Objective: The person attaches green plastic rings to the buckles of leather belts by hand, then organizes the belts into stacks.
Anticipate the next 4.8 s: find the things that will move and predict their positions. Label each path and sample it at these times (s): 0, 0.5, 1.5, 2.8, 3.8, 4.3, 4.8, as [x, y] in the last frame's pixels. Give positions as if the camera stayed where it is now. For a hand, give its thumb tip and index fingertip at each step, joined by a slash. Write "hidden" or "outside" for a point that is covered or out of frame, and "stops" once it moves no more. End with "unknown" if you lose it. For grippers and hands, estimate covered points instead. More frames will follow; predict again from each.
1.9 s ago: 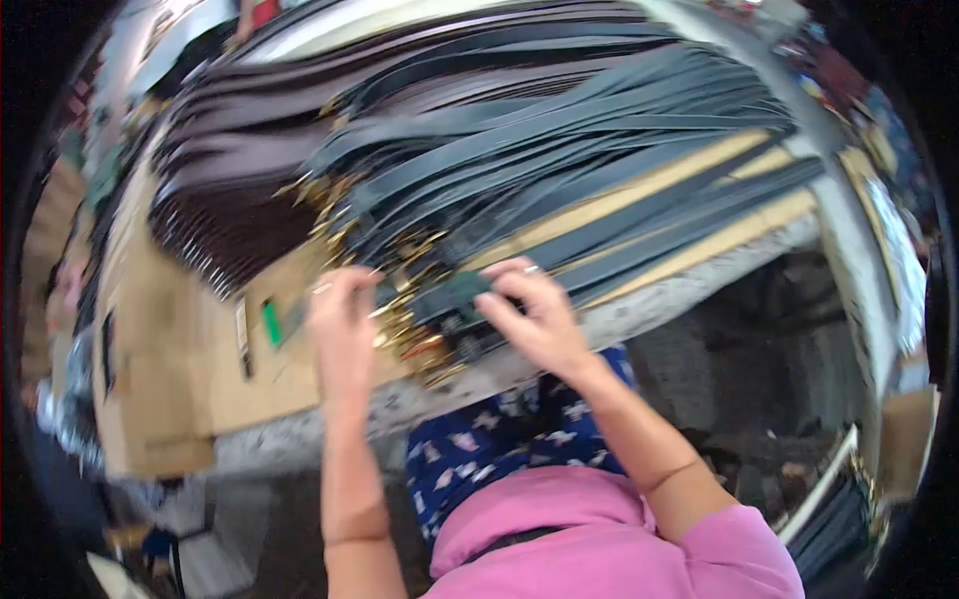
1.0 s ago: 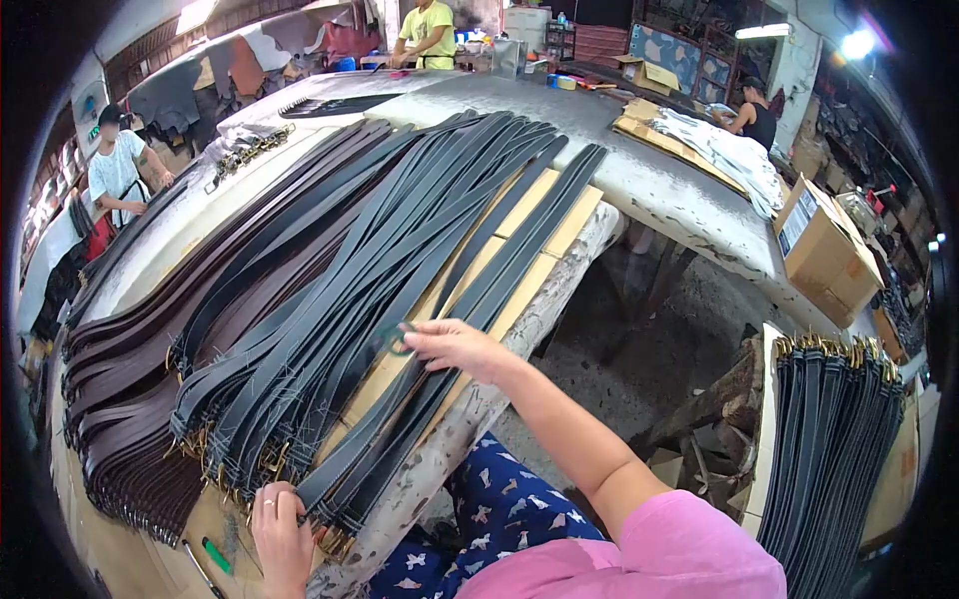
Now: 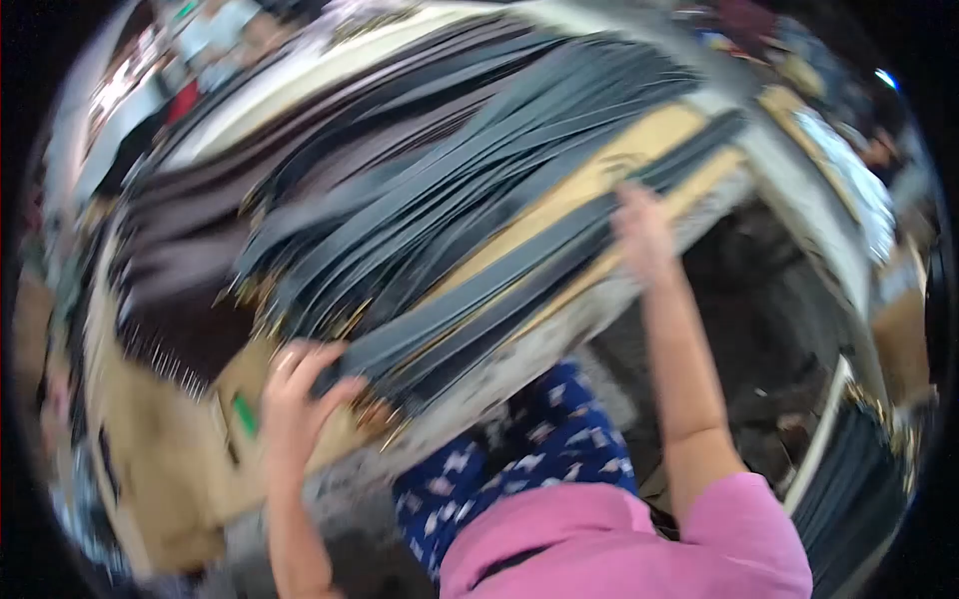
green ring-handled thread snips: [622, 169] [638, 173] [339, 244] [299, 257] [296, 272] stops
dark leather belt with gold buckle: [524, 262] [546, 248] stops
dark leather belt with gold buckle: hidden [447, 191] [425, 169] [412, 171] [396, 178] [395, 180] [386, 179]
left hand: [356, 390]/[336, 353] [411, 390]/[388, 363] [294, 302]/[271, 283] [282, 294]/[277, 294] [273, 292]/[268, 296] [273, 292]/[268, 297] [261, 298]/[257, 302]
right hand: [626, 185]/[621, 188] [647, 183]/[638, 185] [351, 247]/[358, 252] [308, 259]/[320, 258] [307, 275]/[320, 273] stops

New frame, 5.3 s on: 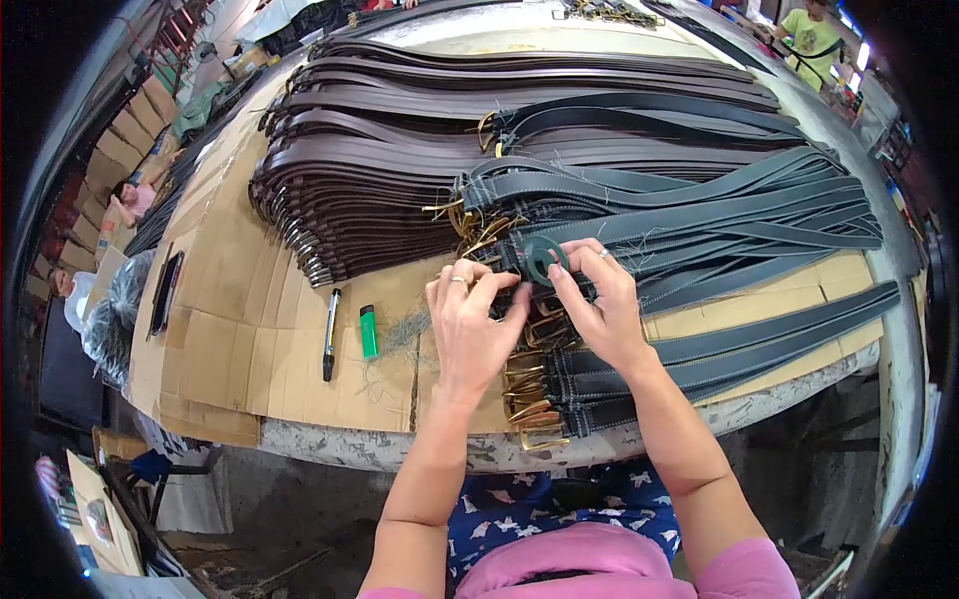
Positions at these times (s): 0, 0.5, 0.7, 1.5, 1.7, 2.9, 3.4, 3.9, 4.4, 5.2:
green ring-handled thread snips: [541, 259] [532, 267] [530, 268] [574, 253] [580, 256] [591, 249] [591, 239] [570, 255] [557, 262] [552, 261]
dark leather belt with gold buckle: [689, 219] [680, 220] [679, 220] [701, 218] [710, 221] [687, 220] [692, 226] [715, 226] [708, 228] [705, 227]
left hand: [523, 291]/[510, 288] [496, 270]/[493, 272] [497, 269]/[494, 272] [461, 262]/[460, 255] [514, 260]/[520, 241] [536, 272]/[532, 263] [522, 265]/[511, 257] [517, 256]/[527, 243] [520, 262]/[521, 253] [520, 263]/[526, 253]
right hand: [555, 272]/[568, 274] [546, 283]/[559, 282] [544, 285]/[558, 282] [582, 262]/[591, 268] [588, 264]/[597, 270] [610, 244]/[596, 251] [603, 247]/[593, 255] [579, 269]/[587, 271] [569, 275]/[581, 278] [563, 277]/[575, 281]

